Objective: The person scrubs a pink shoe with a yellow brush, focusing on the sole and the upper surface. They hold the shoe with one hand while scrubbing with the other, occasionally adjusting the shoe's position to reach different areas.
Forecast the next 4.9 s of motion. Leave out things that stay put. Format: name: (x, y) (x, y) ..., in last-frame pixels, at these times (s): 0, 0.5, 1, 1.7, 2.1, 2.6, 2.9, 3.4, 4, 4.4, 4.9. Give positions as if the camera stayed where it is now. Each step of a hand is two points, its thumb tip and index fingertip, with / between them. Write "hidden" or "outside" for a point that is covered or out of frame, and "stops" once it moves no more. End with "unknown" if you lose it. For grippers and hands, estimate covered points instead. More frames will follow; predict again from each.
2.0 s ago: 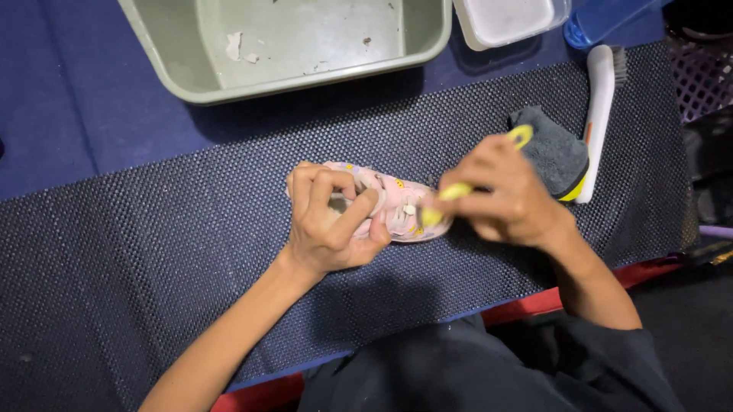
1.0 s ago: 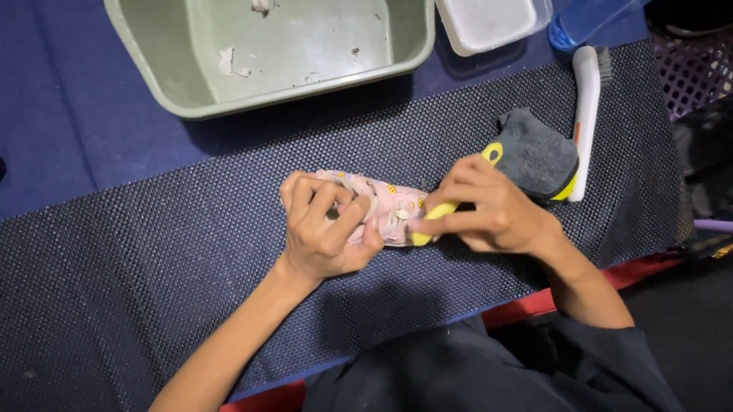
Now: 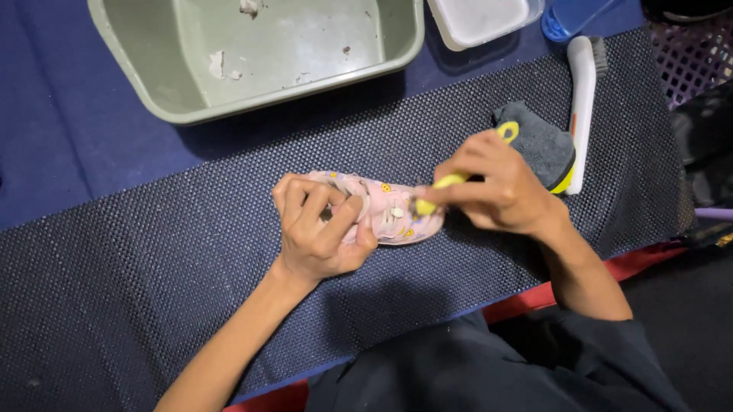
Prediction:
pink patterned shoe: (373, 208) (374, 207) (377, 205) (381, 193) (377, 195) (377, 195) (374, 191) (368, 193) stops
yellow scrubbing brush: (463, 172) (468, 184) (458, 193) (468, 169) (456, 177) (464, 173) (467, 178) (495, 166) (481, 157) (446, 187) (426, 196)
left hand: (367, 217)/(357, 210) (367, 217)/(359, 208) (369, 202)/(363, 197) (375, 150)/(361, 152) (376, 149)/(362, 150) (375, 146)/(363, 146) (370, 143)/(355, 147) (337, 135)/(322, 152) (329, 142)/(326, 154) stops
right hand: (439, 190)/(428, 199) (448, 205)/(435, 219) (438, 214)/(418, 230) (448, 181)/(425, 195) (434, 188)/(412, 208) (437, 193)/(421, 204) (439, 195)/(425, 204) (472, 184)/(489, 154) (444, 174)/(440, 192) (416, 214)/(415, 224) (395, 223)/(385, 231)

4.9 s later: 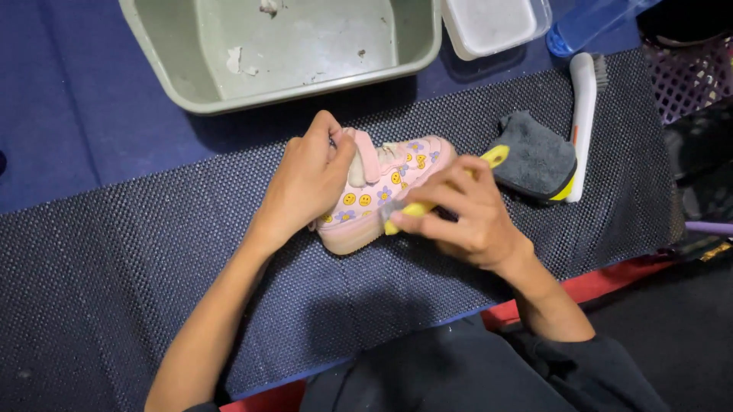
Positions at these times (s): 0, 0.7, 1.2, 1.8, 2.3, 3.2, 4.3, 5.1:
pink patterned shoe: (378, 189) (385, 189) (390, 199) (383, 200) stops
yellow scrubbing brush: (443, 192) (478, 167) (560, 27) (537, 73) (491, 147) (479, 140) (472, 127) (476, 122)
left hand: (347, 136)/(342, 148) (359, 138)/(359, 123) (358, 192)/(384, 157) (345, 173)/(363, 160) (356, 196)/(365, 176) (375, 172)/(374, 163) stops
right hand: (412, 217)/(400, 226) (454, 206)/(426, 209) (518, 24)/(516, 2) (513, 77)/(519, 56) (462, 157)/(458, 167) (460, 150)/(454, 170) (446, 132)/(443, 148) (453, 128)/(452, 149)

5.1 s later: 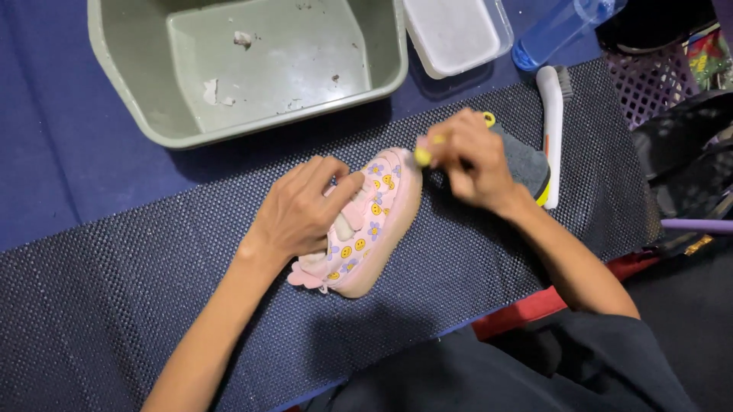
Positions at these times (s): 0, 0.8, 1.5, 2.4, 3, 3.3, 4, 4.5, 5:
yellow scrubbing brush: (451, 140) (449, 162) (457, 175) (456, 156) (445, 138) (440, 143) (444, 172) (453, 185) (463, 195)
right hand: (430, 146)/(431, 166) (432, 167)/(431, 185) (442, 203)/(424, 212) (438, 168)/(428, 181) (426, 139)/(427, 156) (415, 158)/(411, 166) (429, 204)/(409, 210) (430, 209)/(415, 221) (433, 219)/(426, 227)

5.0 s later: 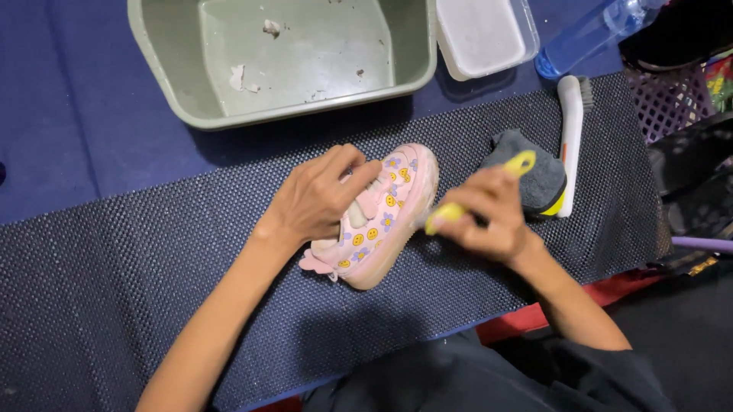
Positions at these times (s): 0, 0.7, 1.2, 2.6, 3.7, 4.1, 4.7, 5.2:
yellow scrubbing brush: (476, 195) (479, 189) (487, 163) (471, 186) (440, 241) (463, 223) (444, 247) (456, 234)
right hand: (445, 216)/(437, 224) (447, 203)/(444, 207) (474, 180)/(455, 183) (426, 206)/(421, 214) (405, 267)/(405, 275) (435, 247)/(420, 251) (417, 278)/(398, 276) (437, 270)/(413, 257)

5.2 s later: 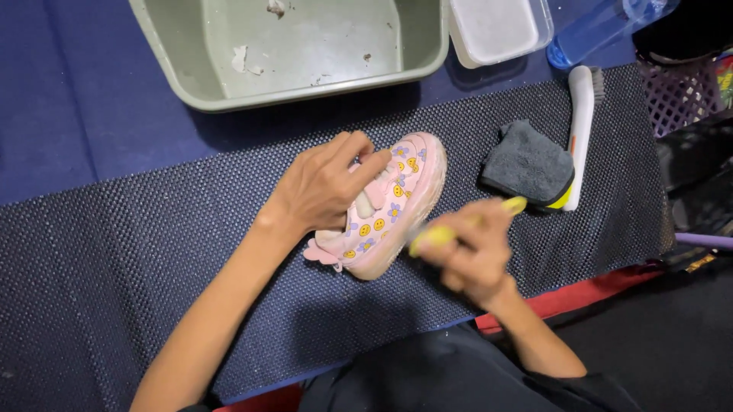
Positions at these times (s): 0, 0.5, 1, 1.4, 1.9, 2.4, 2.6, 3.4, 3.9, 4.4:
yellow scrubbing brush: (463, 227) (472, 222) (476, 214) (498, 167) (474, 158) (474, 127) (477, 121) (493, 151) (485, 114) (491, 134)
left hand: (377, 179)/(384, 156) (380, 180)/(386, 155) (382, 179)/(385, 157) (382, 183)/(380, 159) (379, 185)/(376, 161) (378, 186)/(380, 159) (379, 187)/(379, 160) (379, 194)/(377, 162) (375, 192)/(377, 161) (370, 176)/(385, 160)
right hand: (443, 263)/(418, 249) (450, 270)/(422, 242) (452, 241)/(428, 237) (477, 168)/(464, 171) (456, 154)/(453, 150) (442, 128)/(444, 136) (439, 127)/(441, 128) (466, 152)/(464, 172) (459, 119)/(455, 133) (470, 148)/(454, 155)

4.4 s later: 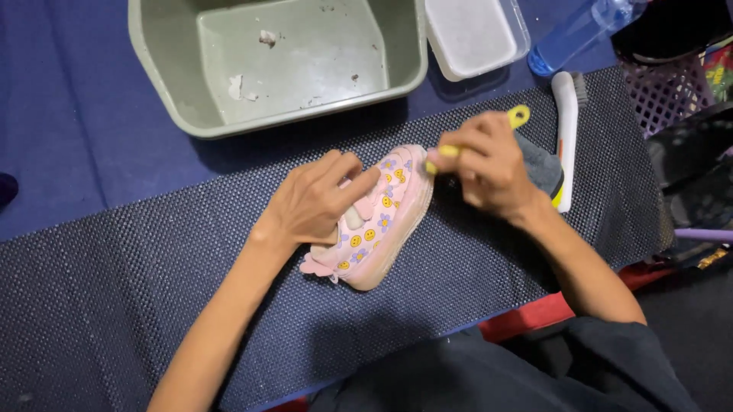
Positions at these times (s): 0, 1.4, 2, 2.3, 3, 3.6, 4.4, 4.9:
pink patterned shoe: (374, 219) (380, 204) stops
yellow scrubbing brush: (473, 142) (439, 228) (451, 228) (442, 248) (453, 253) (441, 272) (433, 261) (454, 261)
left hand: (361, 189)/(375, 173) (369, 192)/(382, 162) (374, 193)/(385, 161) stops
right hand: (453, 156)/(440, 164) (404, 261)/(397, 270) (416, 249)/(407, 260) (401, 277)/(398, 289) (421, 282)/(411, 291) (413, 303)/(400, 311) (396, 290)/(384, 296) (424, 288)/(407, 297)

